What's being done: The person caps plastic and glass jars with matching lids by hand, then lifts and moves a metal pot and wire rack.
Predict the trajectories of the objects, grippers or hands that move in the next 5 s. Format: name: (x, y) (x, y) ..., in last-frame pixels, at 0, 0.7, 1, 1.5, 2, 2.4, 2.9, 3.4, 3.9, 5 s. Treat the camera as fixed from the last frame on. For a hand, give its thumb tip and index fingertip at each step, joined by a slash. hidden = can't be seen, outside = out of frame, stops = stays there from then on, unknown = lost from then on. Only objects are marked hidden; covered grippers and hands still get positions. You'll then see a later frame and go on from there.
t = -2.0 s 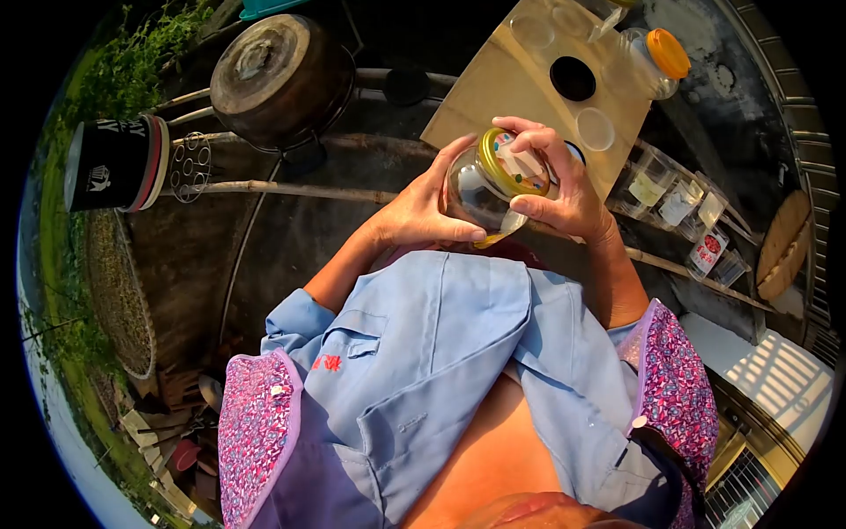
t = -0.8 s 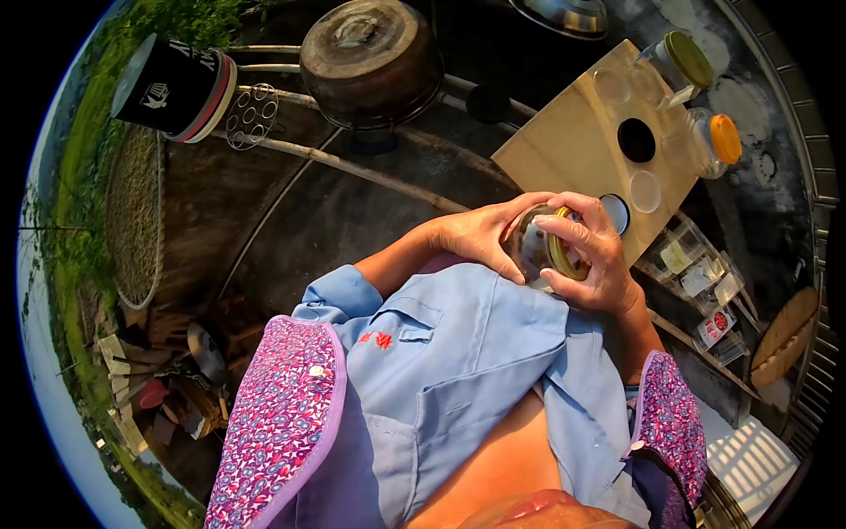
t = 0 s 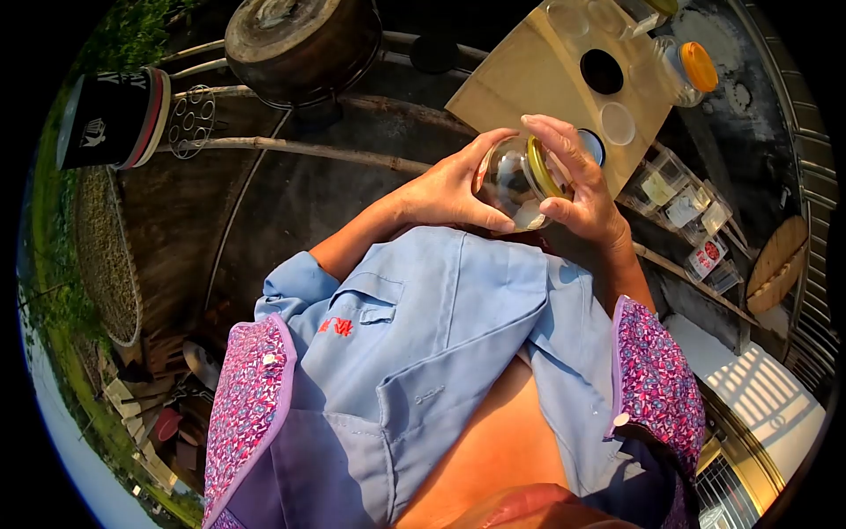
round glass jar: (518, 183) (524, 167) (551, 75) (555, 53) (560, 63) stops
gold lid with colorful pattern: (549, 169) (559, 155) (577, 62) (567, 39) (579, 50) stops
black lid with white liner: (590, 147) (590, 147) (590, 147) (590, 147) (590, 147) (590, 147) (590, 147) (590, 147) (578, 166) (645, 282)
clear plastic jar with pale yellow label: (658, 181) (658, 181) (658, 181) (658, 181) (658, 181) (658, 181) (658, 181) (658, 181) (658, 181) (688, 199)
left hand: (510, 228)/(512, 137) (519, 217)/(515, 112) (492, 162)/(484, 98) (423, 128)/(424, 107) (446, 109)/(450, 90) (437, 130)/(443, 117) (476, 160)/(482, 148) (520, 179)/(532, 166) (578, 157)/(580, 162) (636, 193)/(665, 206)
right hand: (535, 215)/(524, 134) (539, 188)/(528, 114) (559, 87)/(555, 31) (552, 55)/(553, 14) (604, 46)/(629, 15) (628, 158)/(631, 148) (613, 147)/(614, 139) (627, 147)/(623, 149) (626, 176)/(628, 163) (663, 294)/(651, 271)

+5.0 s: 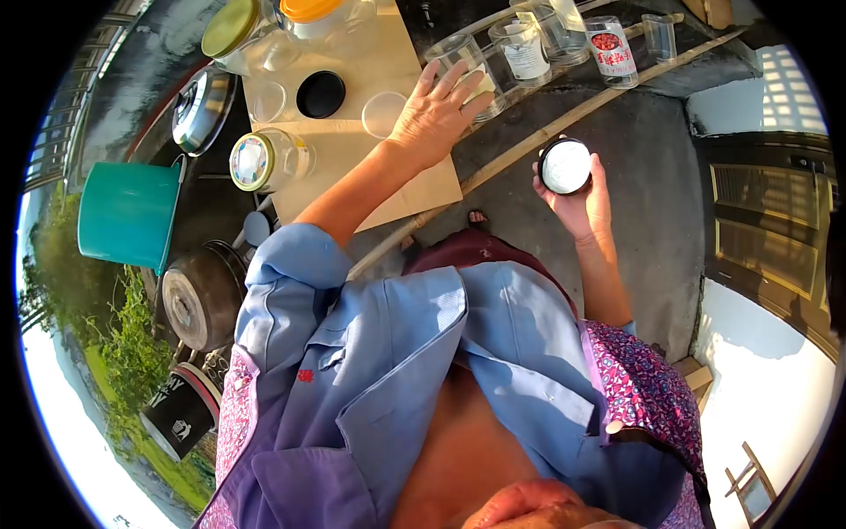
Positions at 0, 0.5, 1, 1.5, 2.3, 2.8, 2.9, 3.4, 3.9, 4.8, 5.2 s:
black lid with white liner: (564, 167) (587, 158) (520, 153) (423, 174) (389, 210) (379, 221) (381, 214) (379, 219) (381, 236) (354, 175) (354, 175)
clear plastic jar with pale yellow label: (465, 73) (498, 81) (478, 181) (391, 220) (360, 251) (352, 258) (350, 253) (350, 256) (355, 263) (316, 292) (330, 270)
translucent white plastic lid: (385, 114) (385, 114) (385, 114) (385, 114) (385, 114) (385, 114) (385, 114) (385, 114) (385, 114) (393, 105) (348, 178)
left hand: (454, 119)/(486, 90) (454, 100)/(503, 70) (487, 219)/(464, 135) (438, 224)/(386, 162) (404, 242)/(347, 197) (399, 259)/(348, 196) (394, 251)/(343, 199) (388, 256)/(345, 205) (392, 267)/(351, 219) (340, 296)/(310, 247) (362, 290)/(318, 231)
right hand: (596, 154)/(564, 145) (613, 156)/(585, 128) (519, 202)/(492, 129) (410, 214)/(393, 152) (381, 241)/(375, 162) (376, 242)/(365, 181) (372, 230)/(372, 169) (371, 241)/(365, 176) (395, 258)/(365, 202) (388, 123)/(369, 89) (342, 174)/(330, 141)

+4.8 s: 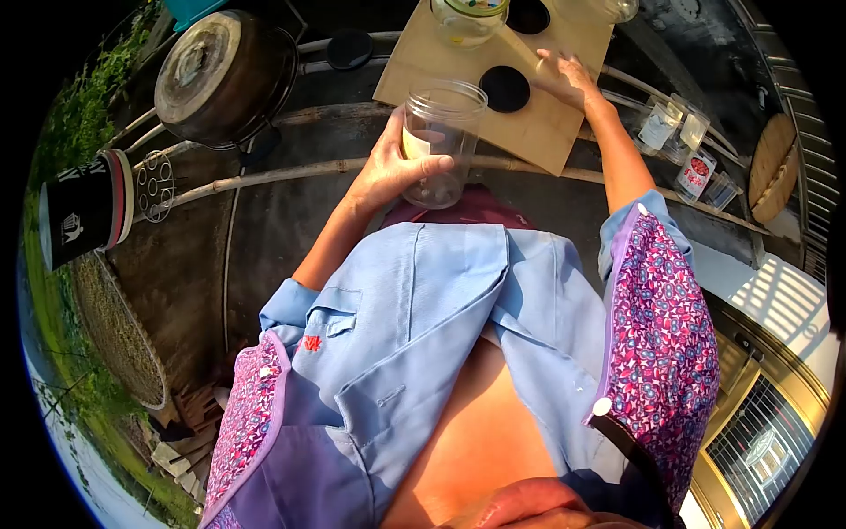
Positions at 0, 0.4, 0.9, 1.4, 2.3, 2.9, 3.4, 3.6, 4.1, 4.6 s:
clear plastic jar with pale yellow label: (438, 142) (480, 136) (500, 159) (496, 143) (503, 159) (516, 158) (594, 43) (588, 43) (595, 48) (595, 48)
translucent white plastic lid: (553, 74) (547, 89) (544, 147) (534, 135) (546, 153) (553, 150) (610, 35) (604, 34) (617, 39) (617, 39)
left hand: (455, 165)/(423, 103) (486, 177)/(460, 96) (502, 202)/(513, 122) (495, 182)/(500, 105) (498, 204)/(520, 120) (518, 215)/(520, 113) (450, 152)/(455, 127) (423, 162)/(428, 145) (419, 173)/(425, 160) (387, 205)/(391, 189)
right hand: (534, 80)/(542, 47) (553, 84)/(542, 54) (539, 180)/(521, 134) (554, 160)/(540, 99) (545, 198)/(530, 123) (534, 180)/(537, 107) (590, 43)/(610, 10) (583, 41)/(603, 7) (538, 46)/(545, 28) (521, 26)/(519, 35)

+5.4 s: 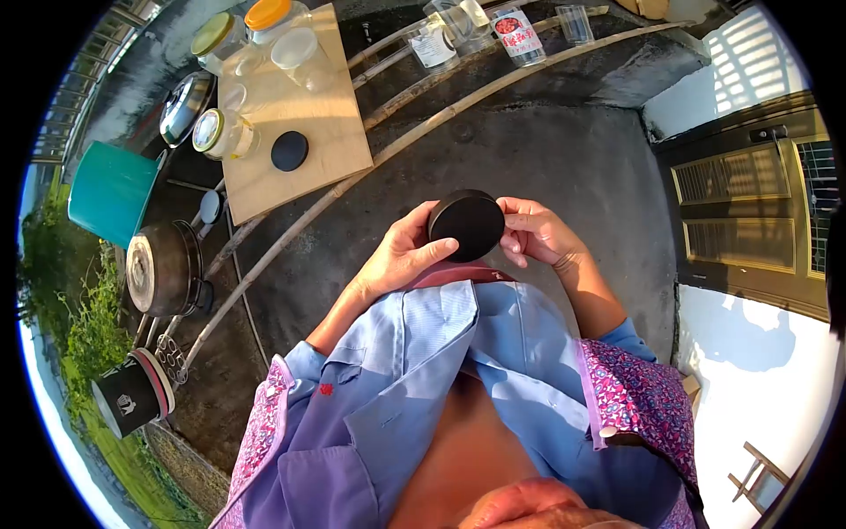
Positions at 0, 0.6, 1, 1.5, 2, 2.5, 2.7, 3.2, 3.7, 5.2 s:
large black lid: (467, 225) (582, 184) (639, 138) (658, 103) (630, 63) (606, 52) (605, 47) (611, 51) (602, 44) (619, 31)
large square clear plastic jar: (461, 20) (461, 20) (461, 20) (461, 20) (461, 20) (437, 46) (437, 46) (441, 34) (416, 0) (588, 62)
left hand: (456, 243)/(457, 208) (576, 208)/(579, 176) (609, 132)/(612, 111) (613, 102)/(616, 91) (489, 26)/(475, 11) (454, 15)/(412, 4) (452, 19)/(409, 9) (454, 5)/outside outside (611, 77)/(547, 65)
right hand: (503, 216)/(488, 222) (578, 197)/(588, 161) (661, 138)/(628, 125) (676, 107)/(642, 89) (646, 55)/(607, 54) (626, 46)/(586, 45) (625, 42)/(588, 38) (632, 45)/(594, 40) (622, 36)/(582, 34) (630, 35)/(590, 9)

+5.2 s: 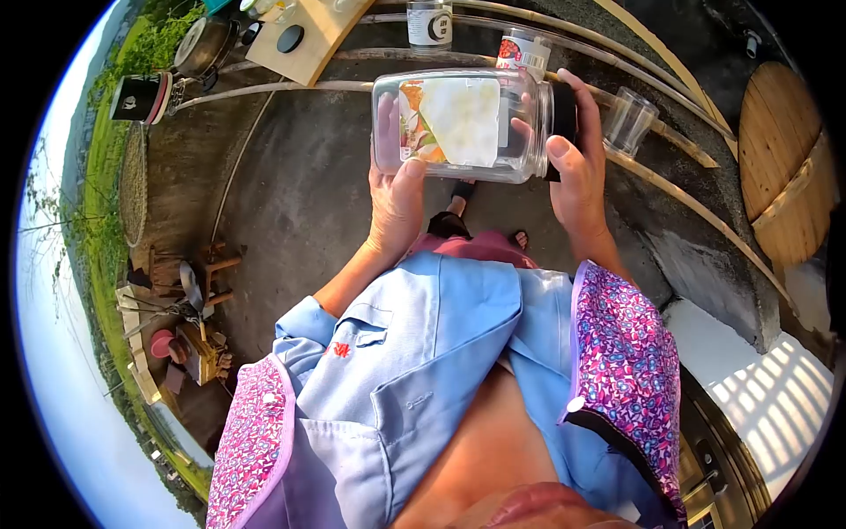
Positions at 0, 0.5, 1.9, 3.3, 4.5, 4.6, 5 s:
large black lid: (562, 128) (491, 171) (253, 194) (280, 148) (232, 158) (245, 156) (218, 130)
large square clear plastic jar: (459, 126) (393, 182) (275, 221) (255, 207) (236, 203) (252, 198) (238, 168)
left hand: (422, 154)/(393, 97) (354, 243)/(300, 137) (258, 221)/(303, 206) (286, 269)/(207, 223) (222, 230)/(246, 190) (222, 229)/(249, 190) (222, 193)/(254, 161)
right hand: (549, 137)/(563, 76) (488, 159)/(481, 114) (281, 213)/(233, 185) (269, 145)/(266, 119) (230, 134)/(241, 136) (218, 142)/(233, 125) (219, 149)/(219, 122)

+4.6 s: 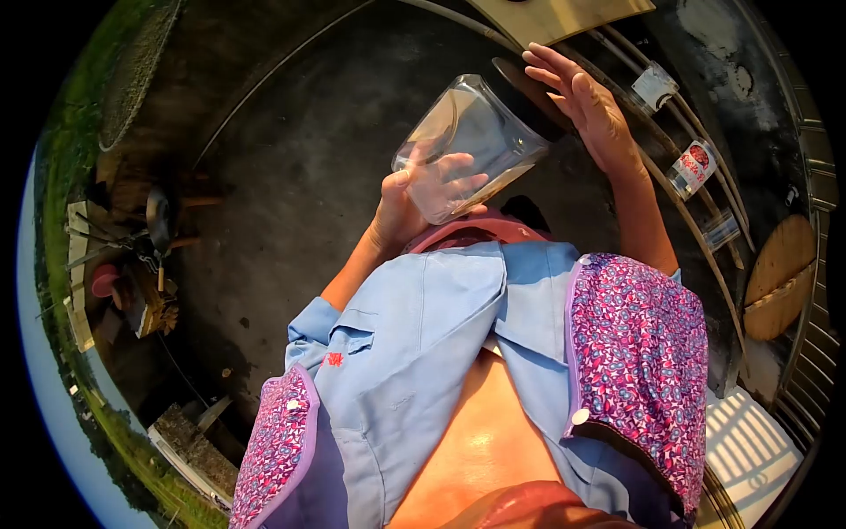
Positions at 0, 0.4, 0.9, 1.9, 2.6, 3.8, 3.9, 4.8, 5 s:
large black lid: (529, 98) (490, 29) outside outside outside stops
large square clear plastic jar: (469, 147) (450, 93) outside outside stops
clear plastic lid: hidden hidden hidden outside (513, 71) (659, 305) (673, 300) (699, 278) (695, 247)
clear plastic jar with red and white label: (691, 169) (691, 169) (691, 169) (691, 169) (691, 169) (675, 184) (682, 182) (685, 242) (658, 219)
left hand: (409, 168)/(446, 129) (398, 109)/(438, 91) (380, 2)/(386, 3) outside (514, 50)/(517, 62) (664, 166)/(692, 208) (668, 167)/(698, 200) (649, 247)/(692, 216) (621, 228)/(667, 194)
right hand: (581, 73)/(537, 50) (486, 55)/(463, 15) unknown

